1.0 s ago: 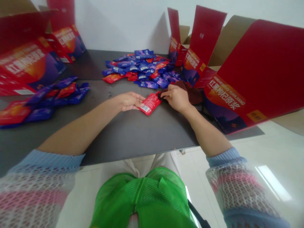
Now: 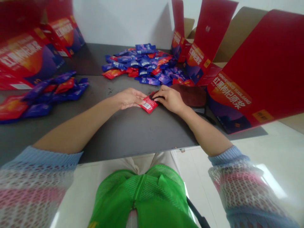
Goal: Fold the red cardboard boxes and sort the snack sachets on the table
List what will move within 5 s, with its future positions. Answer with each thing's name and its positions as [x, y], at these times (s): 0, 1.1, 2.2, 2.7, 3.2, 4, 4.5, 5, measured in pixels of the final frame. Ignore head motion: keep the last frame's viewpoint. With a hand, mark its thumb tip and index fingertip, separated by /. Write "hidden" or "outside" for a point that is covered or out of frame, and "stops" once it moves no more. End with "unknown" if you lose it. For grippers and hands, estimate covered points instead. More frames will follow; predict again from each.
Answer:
red snack sachet: [150, 104] [148, 105] [147, 100] [149, 101] [147, 105] [151, 103] [153, 103] [145, 99]
brown cloth with black trim: [184, 97] [178, 98] [177, 100] [185, 98] [183, 99] [189, 96] [193, 99] [177, 100]
left hand: [147, 105]/[148, 99] [147, 105]/[148, 99] [148, 104]/[150, 100] [145, 103]/[147, 100] [146, 104]/[148, 99] [147, 104]/[148, 100] [149, 103]/[149, 100] [145, 111]/[147, 108]
right hand: [155, 97]/[153, 96] [150, 99]/[145, 97] [148, 112]/[146, 108] [158, 106]/[155, 107] [152, 97]/[150, 96] [156, 103]/[162, 83] [169, 89]/[173, 85] unknown

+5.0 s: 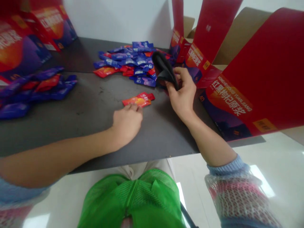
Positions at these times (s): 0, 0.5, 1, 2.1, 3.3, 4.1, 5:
red snack sachet: [139, 101] [133, 119] [136, 110] [136, 109] [137, 109] [136, 110] [134, 113]
brown cloth with black trim: [173, 103] [151, 105] [172, 98] [172, 97] [171, 98] [171, 98] [164, 102]
left hand: [138, 114]/[141, 110] [144, 135]/[151, 126] [150, 137]/[149, 123] [152, 134]/[146, 124] [153, 134]/[148, 123] stops

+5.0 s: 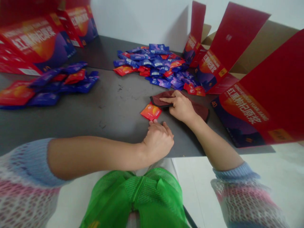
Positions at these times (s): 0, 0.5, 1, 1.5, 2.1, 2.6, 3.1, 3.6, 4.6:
brown cloth with black trim: [180, 104] [173, 103] [177, 103] [169, 103] [184, 106] [165, 107] [178, 102] [164, 106] [167, 103]
right hand: [171, 107]/[159, 99] [170, 105]/[157, 101] [171, 104]/[159, 98] [170, 104]/[159, 99] [170, 102]/[164, 97] [162, 112]/[150, 112] [166, 102]/[157, 99] [157, 110]/[145, 111] [162, 107]/[150, 107]

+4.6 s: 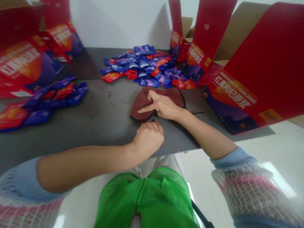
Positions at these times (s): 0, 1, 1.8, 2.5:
brown cloth with black trim: [157, 102] [160, 85] [171, 98] [165, 102]
right hand: [153, 107]/[141, 108] [162, 98]/[153, 88] [163, 100]/[152, 96] [152, 109]/[142, 108]

